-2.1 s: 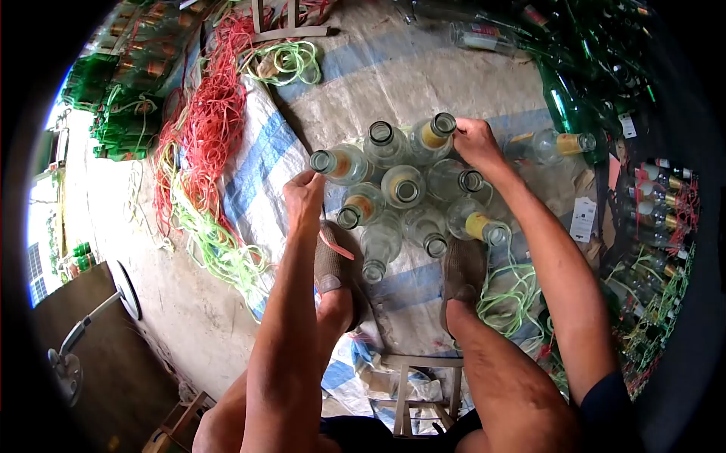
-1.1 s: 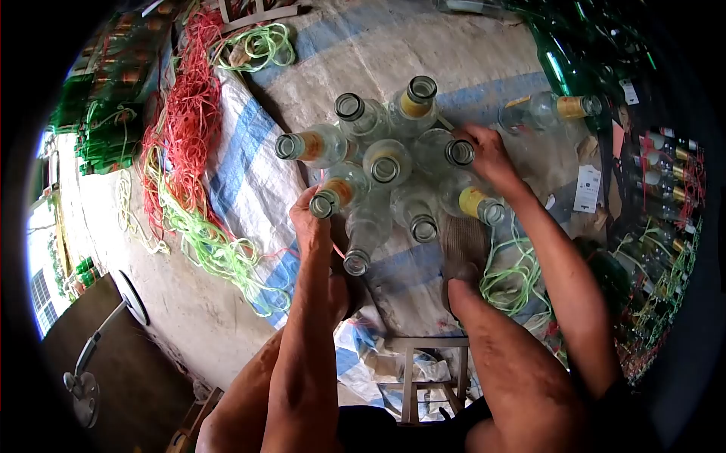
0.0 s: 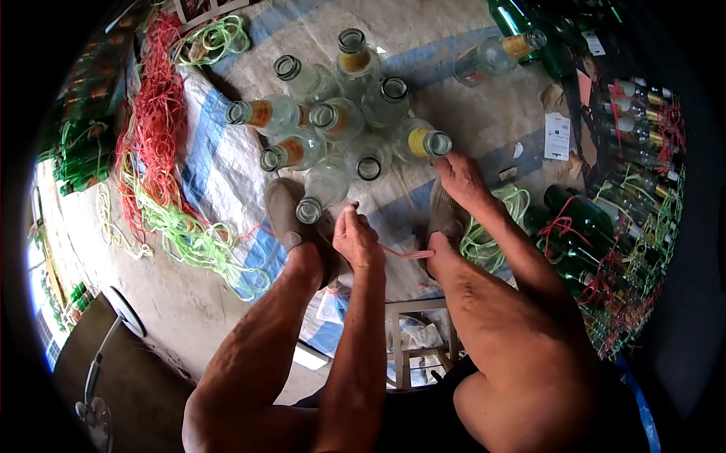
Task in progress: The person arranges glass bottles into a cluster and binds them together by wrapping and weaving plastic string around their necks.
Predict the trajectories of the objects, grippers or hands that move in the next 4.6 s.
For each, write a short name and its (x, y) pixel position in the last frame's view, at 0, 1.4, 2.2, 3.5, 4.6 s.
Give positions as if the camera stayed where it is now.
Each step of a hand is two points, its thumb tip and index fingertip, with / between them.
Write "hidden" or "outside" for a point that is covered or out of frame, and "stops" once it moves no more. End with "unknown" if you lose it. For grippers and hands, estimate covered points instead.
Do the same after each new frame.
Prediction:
light green plastic string with red end: (488, 232) (495, 217) (482, 224) (473, 218) (481, 216)
left hand: (349, 205)/(356, 203) (411, 172)/(418, 168) (424, 167)/(433, 164) (426, 162)/(424, 161) (429, 157)/(428, 157)
right hand: (437, 157)/(440, 162) (491, 165)/(493, 175) (448, 181)/(450, 193) (449, 149)/(449, 164) (436, 147)/(434, 154)

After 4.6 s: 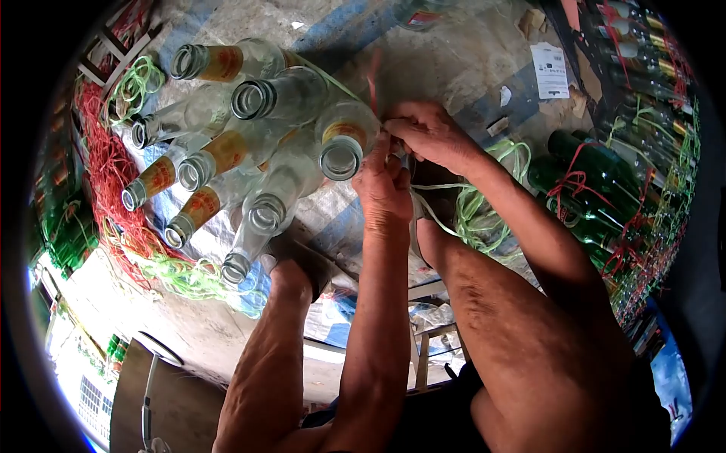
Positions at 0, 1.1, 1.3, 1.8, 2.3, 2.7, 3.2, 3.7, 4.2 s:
left hand: (384, 137)/(384, 137) (384, 134)/(387, 148) (385, 135)/(390, 148) (372, 140)/(377, 137) (367, 142)/(371, 142) stops
right hand: (388, 123)/(390, 131) (417, 142)/(420, 141) (417, 131)/(433, 138) (394, 96)/(406, 101) (405, 76)/(399, 94) (388, 69)/(392, 83) (365, 64)/(372, 81) (356, 65)/(369, 82) (374, 66)/(380, 82)

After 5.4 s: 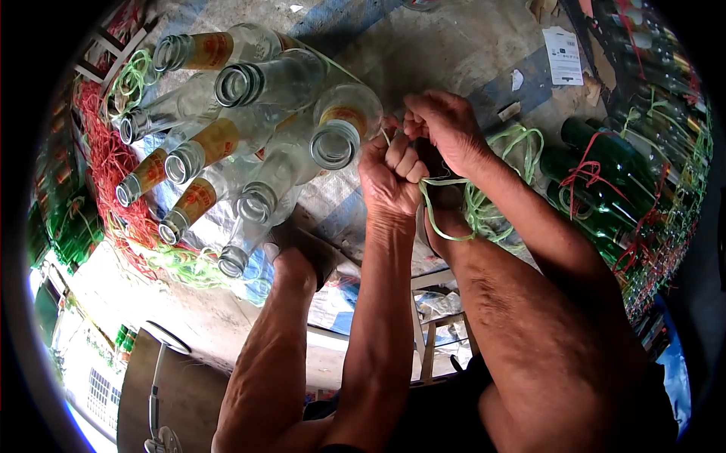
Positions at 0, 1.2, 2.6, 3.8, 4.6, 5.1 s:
left hand: (382, 130)/(391, 122) (387, 125)/(401, 122) (396, 126)/(393, 121) (381, 129)/(391, 134) (380, 127)/(378, 134) (370, 117)/(376, 125)
right hand: (409, 99)/(415, 115) (402, 98)/(408, 114) (400, 98)/(399, 110) (391, 119)/(390, 126) (391, 119)/(395, 119) (391, 117)/(394, 115)

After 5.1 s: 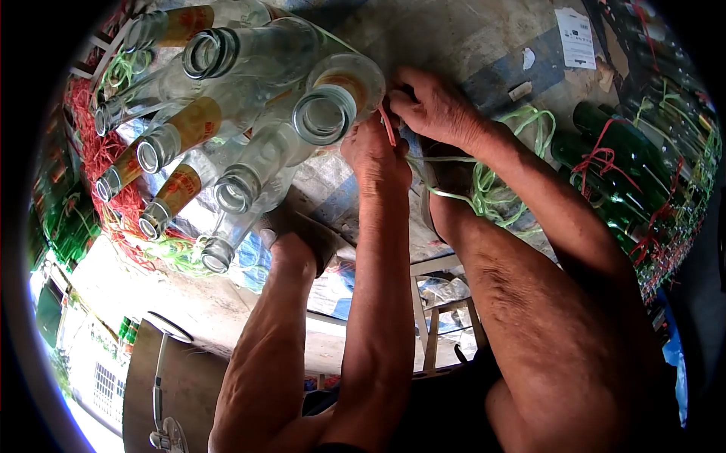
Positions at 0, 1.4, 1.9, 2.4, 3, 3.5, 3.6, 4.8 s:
light green plastic string with red end: (481, 177) (482, 177) (483, 178) (481, 180) (482, 189) (482, 172) (485, 171) (451, 121)
left hand: (370, 92)/(377, 101) (387, 102)/(390, 112) (385, 101)/(388, 114) (373, 103)/(375, 121) (363, 121)/(366, 136) (371, 120)/(384, 127) (370, 125)/(386, 129) (409, 240)/(407, 201)
right hand: (394, 92)/(397, 90) (395, 99)/(401, 110) (393, 93)/(399, 104) (385, 78)/(396, 89) (383, 68)/(385, 79) (399, 71)/(399, 70) (399, 83)/(391, 88) (506, 214)/(493, 200)

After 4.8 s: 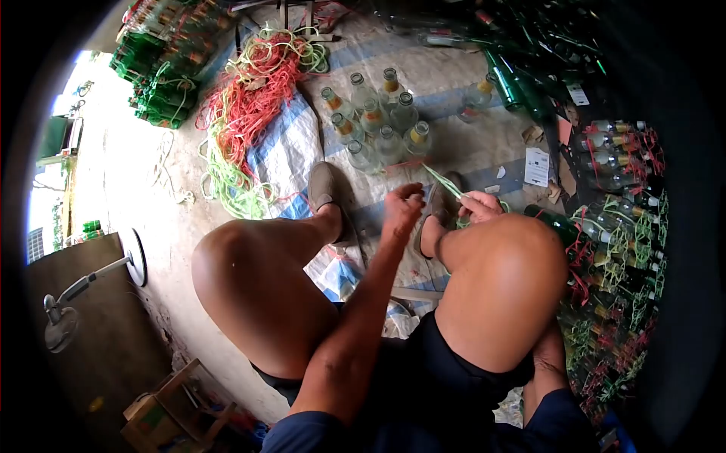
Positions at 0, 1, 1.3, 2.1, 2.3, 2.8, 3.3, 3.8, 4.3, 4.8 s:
light green plastic string with red end: (449, 186) (460, 204) stops
left hand: (419, 195)/(422, 186) (397, 137)/(388, 129) (397, 140)/(388, 133) (395, 141)/(389, 137) (395, 143)/(389, 137) (393, 146)/(389, 137) (401, 138)/(390, 135) (404, 143)/(399, 137) (405, 139)/(396, 138) (407, 149)/(401, 142)
right hand: (462, 199)/(458, 201) (489, 223)/(493, 214) (488, 225)/(493, 215) (485, 226)/(491, 216) (485, 227)/(490, 217) (484, 221)/(490, 211) (439, 152)/(448, 130) (418, 138)/(422, 122) stops

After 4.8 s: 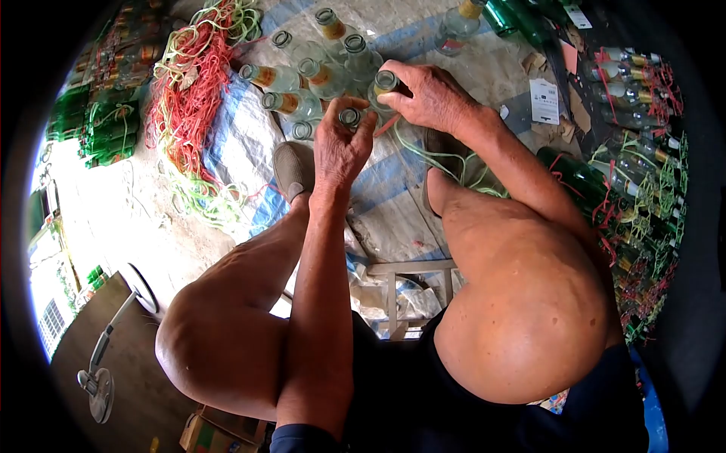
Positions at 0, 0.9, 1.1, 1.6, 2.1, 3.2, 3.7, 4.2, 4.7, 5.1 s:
clear glass bottle with gold neck foil and red label: (458, 26) (458, 26) (458, 26) (458, 26) (458, 26) (458, 26) (458, 26) (458, 26) (466, 32) outside
left hand: (375, 115)/(365, 107) (373, 118)/(357, 108) (370, 114)/(352, 106) (357, 114)/(344, 104) (360, 113)/(343, 106) (357, 120)/(343, 106) (364, 116)/(347, 105) (366, 115)/(349, 104) (365, 122)/(342, 108) (363, 125)/(341, 115)
right hand: (385, 97)/(386, 70) (379, 96)/(383, 70) (360, 75)/(366, 49) (285, 52)/(272, 34) (283, 54)/(281, 39) (308, 76)/(299, 59) (302, 76)/(292, 59) outside (463, 2)/outside outside

